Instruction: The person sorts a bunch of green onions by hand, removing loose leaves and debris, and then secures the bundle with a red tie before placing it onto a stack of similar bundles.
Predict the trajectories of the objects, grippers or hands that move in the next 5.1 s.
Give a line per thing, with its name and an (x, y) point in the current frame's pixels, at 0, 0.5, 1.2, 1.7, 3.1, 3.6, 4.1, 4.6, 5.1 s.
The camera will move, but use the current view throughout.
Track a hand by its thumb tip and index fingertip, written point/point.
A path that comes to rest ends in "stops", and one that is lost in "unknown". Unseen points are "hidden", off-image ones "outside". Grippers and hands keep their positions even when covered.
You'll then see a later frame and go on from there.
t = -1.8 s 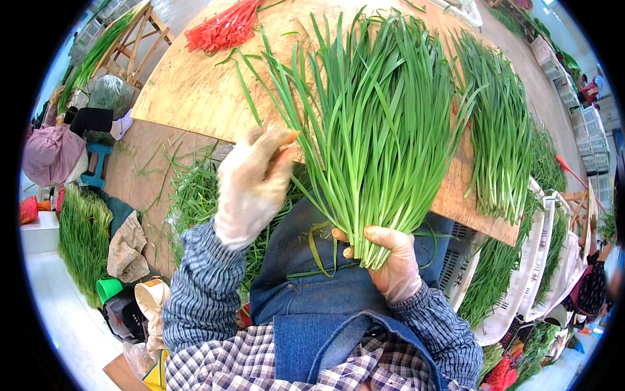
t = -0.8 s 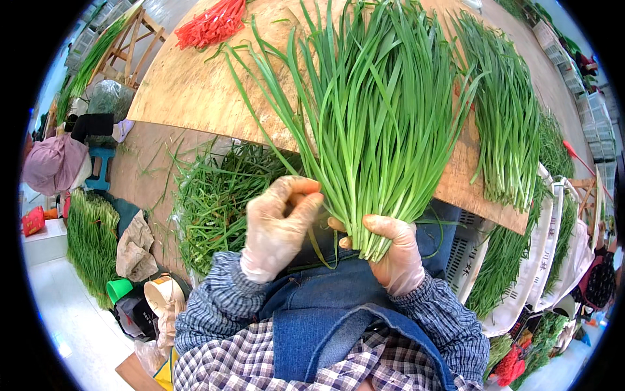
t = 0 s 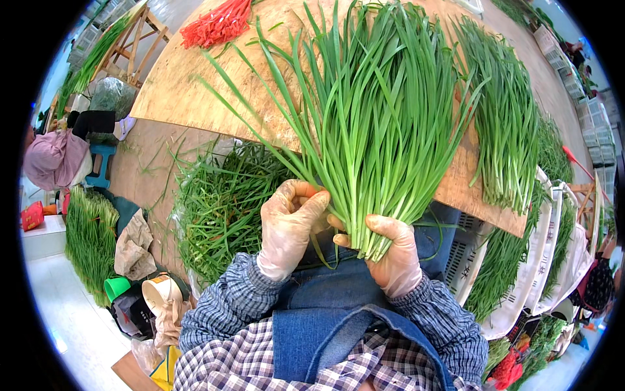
bunch of green onions: (381, 132) (381, 135) (380, 126) (363, 127) (342, 150) (367, 108) (480, 15) (529, 69) (531, 129)
left hand: (321, 196)/(319, 196) (343, 208)/(335, 209) (283, 240)/(275, 245) (319, 175)/(322, 139) (334, 218)/(333, 193) (369, 210)/(364, 167) (469, 94)/(461, 42) (539, 80)/(521, 65) (560, 109)/(547, 115)
right hand: (371, 218)/(352, 198) (368, 220)/(357, 200) (359, 219)/(353, 205) (325, 245)/(321, 203) (348, 201)/(350, 189) (360, 170)/(370, 136) (482, 51)/(492, 24) (553, 42)/(537, 23) (553, 97)/(544, 99)

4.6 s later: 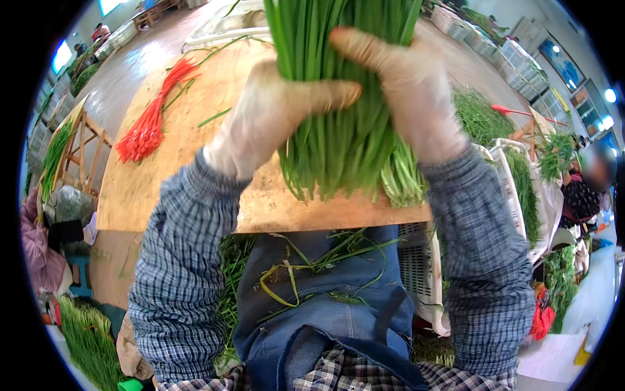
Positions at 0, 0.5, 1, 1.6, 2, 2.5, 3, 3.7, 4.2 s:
bunch of green onions: (340, 88) (413, 120) (395, 130) (390, 131) (382, 131) stops
left hand: (349, 92)/(343, 85) (428, 86)/(423, 99) (406, 104)/(374, 100) (381, 113)/(370, 84) (363, 108)/(356, 81) (384, 185)/(365, 183) (373, 189)/(371, 179) (377, 182)/(371, 187) (355, 161)/(350, 163)
right hand: (339, 48)/(340, 35) (422, 78)/(418, 86) (401, 97)/(410, 99) (380, 102)/(409, 99) (366, 114)/(401, 99) (369, 115)/(403, 102) stops

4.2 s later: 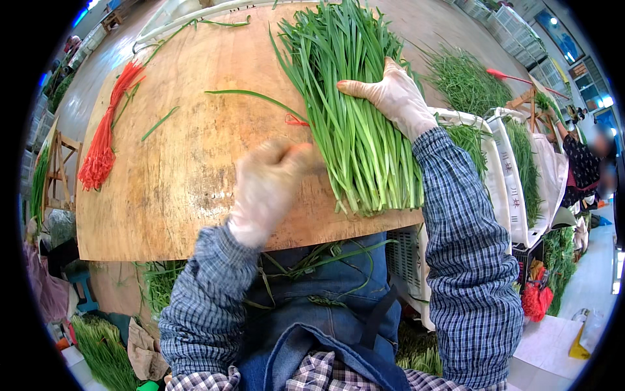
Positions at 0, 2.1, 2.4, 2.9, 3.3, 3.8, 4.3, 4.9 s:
bunch of green onions: (353, 112) (351, 106) (352, 105) (356, 105) (366, 108) stops
red tie: (298, 122) (303, 117) (313, 114) (390, 136) (447, 158) (449, 162) (444, 138) (440, 122)
left hand: (318, 158)/(314, 159) (296, 117)/(296, 114) (313, 121)/(316, 120) (344, 105)/(343, 110) (332, 104)/(331, 109) (323, 107)/(320, 109) (316, 109)/(316, 110) (318, 112)/(316, 114)
right hand: (342, 90)/(389, 69) (335, 106)/(390, 63) (334, 104)/(388, 63) (334, 80)/(383, 64) (391, 56)/(411, 63) (434, 61)/(433, 78) (442, 138)/(438, 142) (427, 124)/(425, 118)

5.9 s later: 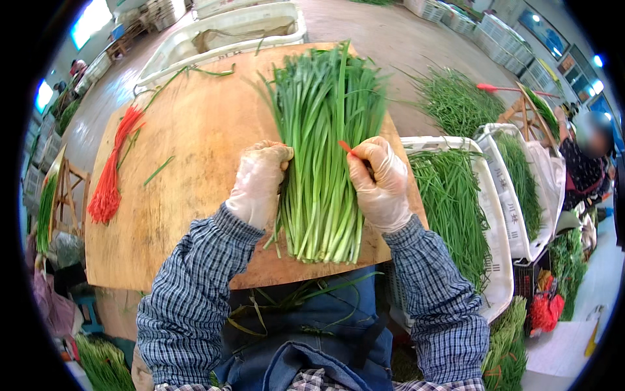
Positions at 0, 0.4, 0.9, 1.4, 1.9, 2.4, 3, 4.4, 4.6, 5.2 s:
bunch of green onions: (322, 156) (323, 144) (327, 143) (323, 149) (313, 154) (318, 151) (312, 155) stops
red tie: (347, 148) (306, 146) (313, 150) (294, 149) (285, 147) (282, 150) (276, 157) (280, 157) (282, 157) (292, 158)
left hand: (288, 148)/(289, 153) (296, 148)/(293, 152) (311, 160)/(295, 155) (298, 155)/(302, 155) (283, 158)/(286, 157) (288, 159)/(292, 156) (266, 158)/(269, 156) (270, 151)/(276, 147) (278, 156)/(283, 150) (277, 150)/(278, 154)
right hand: (350, 159)/(356, 157) (313, 156)/(317, 156) (320, 158)/(324, 157) (303, 155)/(306, 151) (296, 157)/(299, 153) (288, 153)/(294, 152) (285, 156)/(286, 155) (288, 158)/(288, 155) (288, 157)/(287, 156) (282, 166)/(270, 111)

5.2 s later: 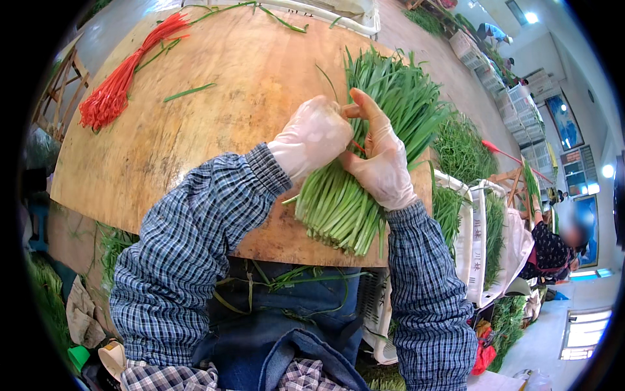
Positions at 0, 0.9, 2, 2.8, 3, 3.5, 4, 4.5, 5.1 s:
bunch of green onions: (369, 152) (365, 139) (454, 108) (317, 131) (300, 132) (306, 139) (312, 154) (305, 142) (304, 140)
red tie: (356, 147) (364, 143) (396, 186) (382, 172) (360, 185) (354, 198) (358, 207) (378, 199) (372, 200)
left hand: (345, 132)/(339, 136) (322, 119)/(326, 129) (364, 145)/(365, 127) (337, 196)/(343, 199) (328, 198)/(335, 202) (323, 197)/(325, 206) (325, 200)/(327, 207) (334, 186)/(340, 194) (354, 202)/(356, 209)
right hand: (343, 149)/(359, 96) (401, 150)/(394, 155) (493, 116)/(479, 104) (338, 76)/(365, 56) (365, 153)/(396, 103) (332, 203)/(376, 147) (328, 203)/(372, 151) (324, 200)/(372, 150) (365, 184)/(390, 141)

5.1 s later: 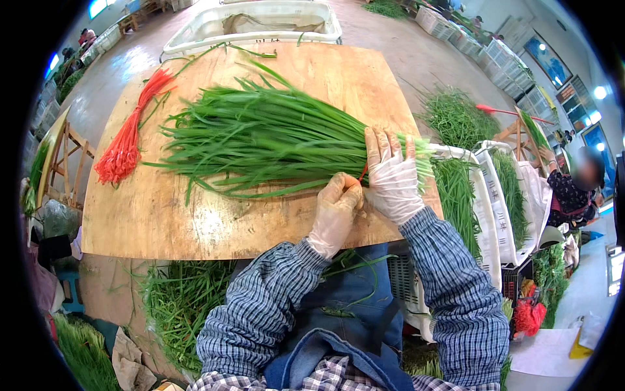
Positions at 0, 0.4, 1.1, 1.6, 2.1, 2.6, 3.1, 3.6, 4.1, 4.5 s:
bunch of green onions: (298, 142) (301, 145) (295, 151) (292, 151) (324, 151) (324, 141) (483, 185) (488, 277) outside outside
red tie: (363, 172) (367, 165) (354, 166) (347, 167) (350, 146) (285, 104) (489, 186) (499, 261) hidden outside
left hand: (358, 186)/(361, 192) (357, 191)/(359, 194) (376, 163)/(379, 164) (283, 150)/(274, 139) (398, 222)/(413, 161) (330, 161)/(356, 119) (530, 244)/(530, 191) (515, 291)/(506, 246) (397, 294)/(399, 283) (393, 292)/(393, 283)
right hand: (365, 169)/(375, 125) (362, 180)/(380, 125) (354, 182)/(363, 150) (362, 180)/(370, 144) (359, 227)/(378, 192) (363, 269)/(376, 247) (533, 263)/(501, 180) (513, 293)/(513, 265) unknown

